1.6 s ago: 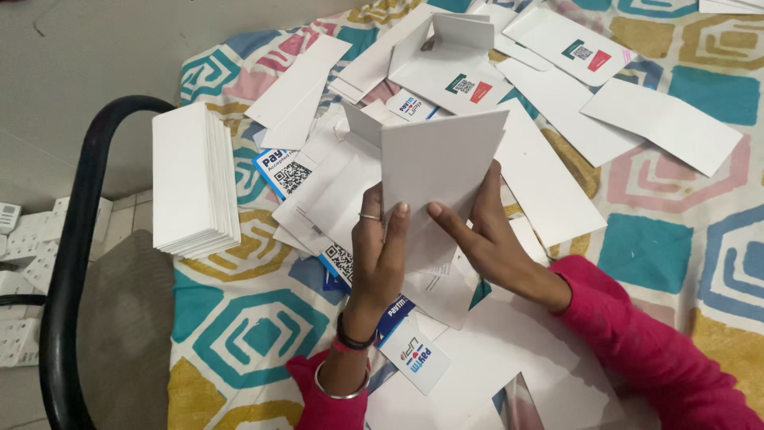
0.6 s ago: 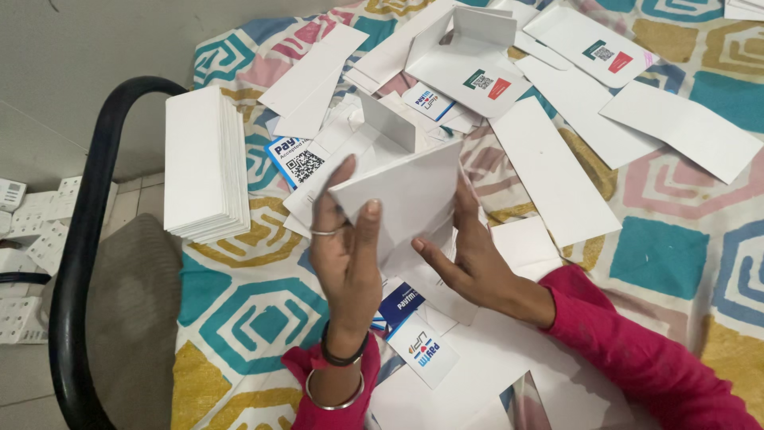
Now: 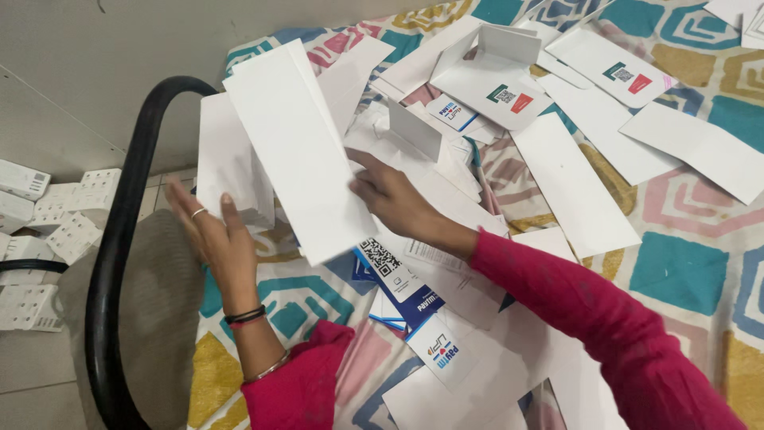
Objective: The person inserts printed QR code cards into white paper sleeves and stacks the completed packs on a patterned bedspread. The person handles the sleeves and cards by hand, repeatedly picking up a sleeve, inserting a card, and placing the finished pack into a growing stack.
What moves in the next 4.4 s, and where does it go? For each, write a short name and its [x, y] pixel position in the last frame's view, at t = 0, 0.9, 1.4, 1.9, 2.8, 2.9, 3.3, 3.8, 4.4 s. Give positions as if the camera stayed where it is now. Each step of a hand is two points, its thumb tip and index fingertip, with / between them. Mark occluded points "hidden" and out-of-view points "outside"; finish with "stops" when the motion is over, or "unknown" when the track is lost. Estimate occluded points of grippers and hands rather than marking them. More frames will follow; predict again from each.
bunch of white sleeves: [298, 149] [215, 153] [217, 150] [231, 150] [274, 141] stops
long white sleeve: [574, 185] [574, 185] [574, 185] [574, 185] [574, 185] [577, 167] [589, 145] [498, 241] [487, 229]
left hand: [235, 190]/[171, 176] [228, 213]/[197, 197] [209, 214]/[199, 198] [212, 213]/[202, 196] [382, 201]/[378, 181] [450, 229]/[459, 207] [475, 252]/[472, 217] [444, 234]/[453, 211] [443, 217]/[431, 194]
right hand: [352, 183]/[344, 149] [261, 175]/[263, 158] [250, 160]/[262, 130] [256, 158]/[259, 134] [555, 195]/[571, 159] [551, 191]/[575, 162] [581, 165]/[595, 152] [526, 226]/[531, 201] [563, 270]/[553, 222]

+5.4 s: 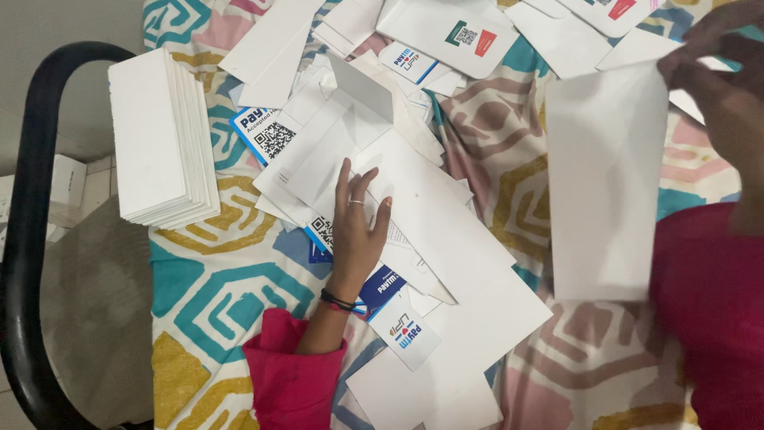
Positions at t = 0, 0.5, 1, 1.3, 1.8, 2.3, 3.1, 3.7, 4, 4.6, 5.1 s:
long white sleeve: [430, 217] [430, 217] [430, 217] [430, 217] [430, 217] [431, 227] [415, 184] [449, 231] [441, 248] [366, 158] [170, 99]
long white sleeve: [605, 185] [637, 112] [470, 166] [439, 191] [460, 201] [445, 206] [428, 150] [449, 226] [439, 244] [369, 151] [178, 95]
left hand: [388, 201]/[374, 172] [420, 223]/[399, 185] [423, 224]/[404, 187] [411, 214]/[396, 187] [392, 205]/[383, 201] [409, 220]/[407, 200] [395, 206]/[385, 180] [409, 259]/[399, 229] [401, 253]/[386, 225] [355, 207]/[354, 185] [194, 207]/[86, 200]
right hand: [666, 69]/[671, 61] [695, 60]/[762, 17] [497, 164]/[487, 125] [467, 192]/[459, 164] [468, 206]/[478, 166] [451, 221]/[460, 171] [461, 188]/[454, 172] [458, 253]/[480, 195] [435, 279]/[452, 219] [421, 252]/[418, 208] [236, 168]/[231, 126]

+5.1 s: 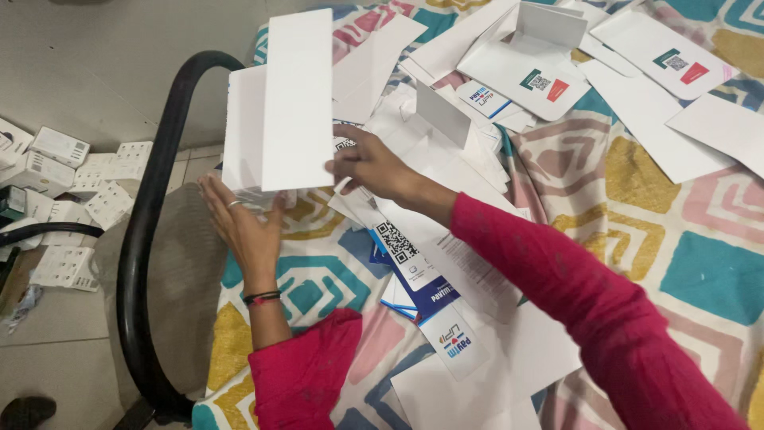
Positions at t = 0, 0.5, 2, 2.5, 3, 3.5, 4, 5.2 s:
long white sleeve: [298, 102] [246, 110] hidden hidden hidden hidden hidden hidden
long white sleeve: [298, 100] [257, 110] [254, 133] stops
white sleeve with open flap: [418, 141] [418, 141] [418, 141] [512, 141] [567, 180] stops
white sleeve with open flap: [460, 185] [460, 185] [460, 185] [441, 241] [426, 304] [496, 363] stops
printed instruction leaflet: [475, 260] [475, 260] [475, 260] [447, 315] [388, 353] [415, 377] stops
blue Paytm QR card: [356, 150] [356, 150] [356, 150] [356, 150] [356, 150] [365, 153] [363, 159] [385, 176]
blue Paytm QR card: [394, 240] [394, 240] [394, 240] [398, 207] [424, 225] [427, 248] [460, 257] [491, 287]
bunch of off-white envelopes: hidden hidden hidden [464, 116] [464, 116] [473, 114] [539, 104] [530, 111]
bunch of small white envelopes: hidden hidden hidden hidden [432, 109] [446, 103] [462, 88] [462, 88]
left hand: [281, 196]/[204, 174] [283, 192]/[210, 178] [344, 200]/[325, 175] [390, 217]/[388, 200] [402, 246]/[399, 237] [391, 211]/[378, 195] [456, 255]/[441, 210] [421, 200]/[397, 177]
right hand: [329, 166]/[328, 132] [271, 161]/[274, 134] [478, 139]/[481, 110] [570, 84]/[567, 85] [567, 93]/[560, 74] [429, 191]/[422, 161] [481, 165]/[497, 129] [344, 114]/[349, 104]

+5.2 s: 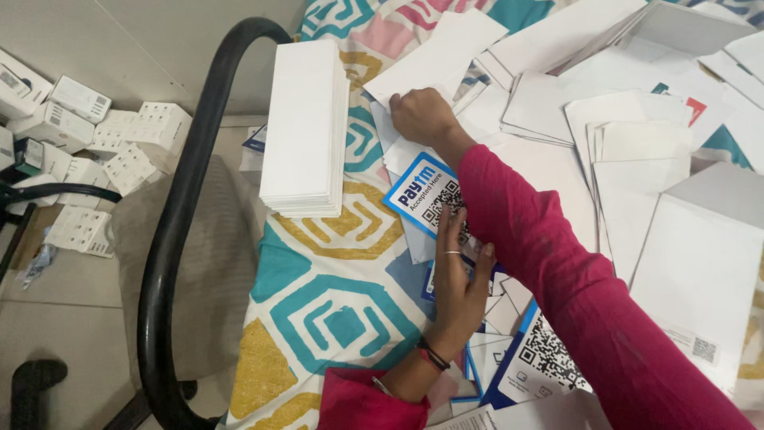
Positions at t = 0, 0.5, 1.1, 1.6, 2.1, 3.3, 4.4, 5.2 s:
pair of long white sleeves: [436, 66] [475, 92] [568, 207] [606, 230] [431, 146] [303, 136] [302, 124] [302, 124]
long white sleeve: hidden hidden [554, 190] [554, 190] [554, 190] [554, 190] [532, 190] [393, 127]
blue Paytm QR card: [448, 209] [456, 222] [467, 231] stops
left hand: [489, 247]/[461, 211] [464, 252]/[416, 218] [480, 265]/[442, 226] [540, 228]/[513, 211] [406, 184]/[407, 162] [316, 200]/[255, 183] [314, 197]/[261, 182] [328, 192]/[314, 150]
right hand: [396, 115]/[403, 104] [585, 40]/[590, 21] [684, 173]/[706, 155] [749, 177]/outside [483, 268]/[474, 237] [328, 190]/[341, 153] [501, 216]/[554, 147] [462, 167]/[494, 110]

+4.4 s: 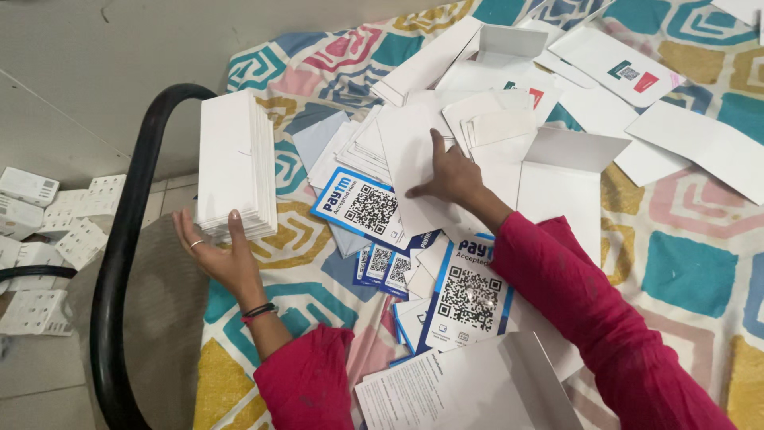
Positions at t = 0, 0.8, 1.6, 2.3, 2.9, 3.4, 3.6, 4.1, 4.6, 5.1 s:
long white sleeve: [418, 167] [265, 127] [215, 115] [191, 114] [220, 157] [218, 156] [216, 156] [230, 166] [227, 160] [224, 160]
left hand: [236, 210]/[185, 207] [234, 194]/[220, 165] [229, 191]/[224, 179] [218, 206]/[157, 203] [230, 216]/[184, 211] [222, 217]/[189, 206] [220, 217]/[195, 204] [161, 165]/[170, 159] [202, 143]/[199, 132] [244, 148]/[213, 115]
right hand: [410, 198]/[439, 134] [336, 151]/[343, 102] [245, 178]/[236, 136] [245, 176]/[247, 134] [248, 197]/[256, 162] [250, 220]/[255, 180] [255, 229]/[251, 186] [249, 143]/[269, 124] [236, 143]/[255, 123] [329, 181]/[321, 149]

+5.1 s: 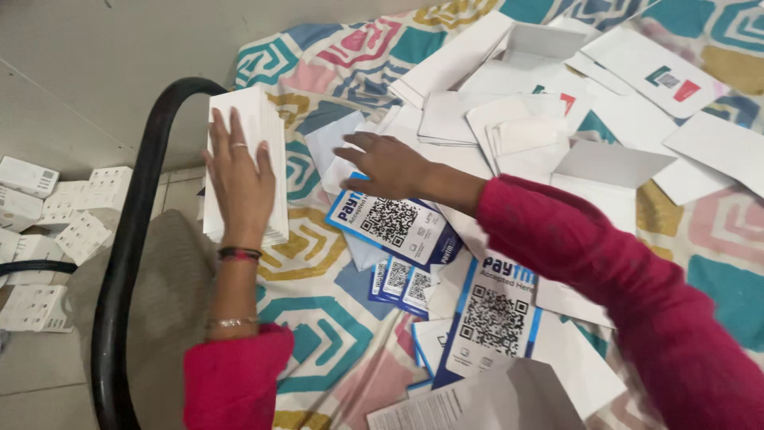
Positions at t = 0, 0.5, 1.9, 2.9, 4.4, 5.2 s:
white sleeve with open flap: [593, 215] [593, 215] [593, 215] [552, 257] [492, 237] [347, 283]
white sleeve with open flap: [507, 400] [507, 400] [505, 260] [480, 227] [492, 241] [346, 287]
left hand: [261, 149]/[231, 114] [489, 280]/[480, 240] [440, 259]/[421, 246] [486, 341]/[446, 232] [491, 334]/[477, 252] [336, 389]/[323, 341]
right hand: [349, 188]/[341, 153] [518, 295]/[506, 266] [603, 204]/[613, 163] [580, 178]/[582, 171] [513, 171]/[518, 153] [380, 203]/[386, 192]

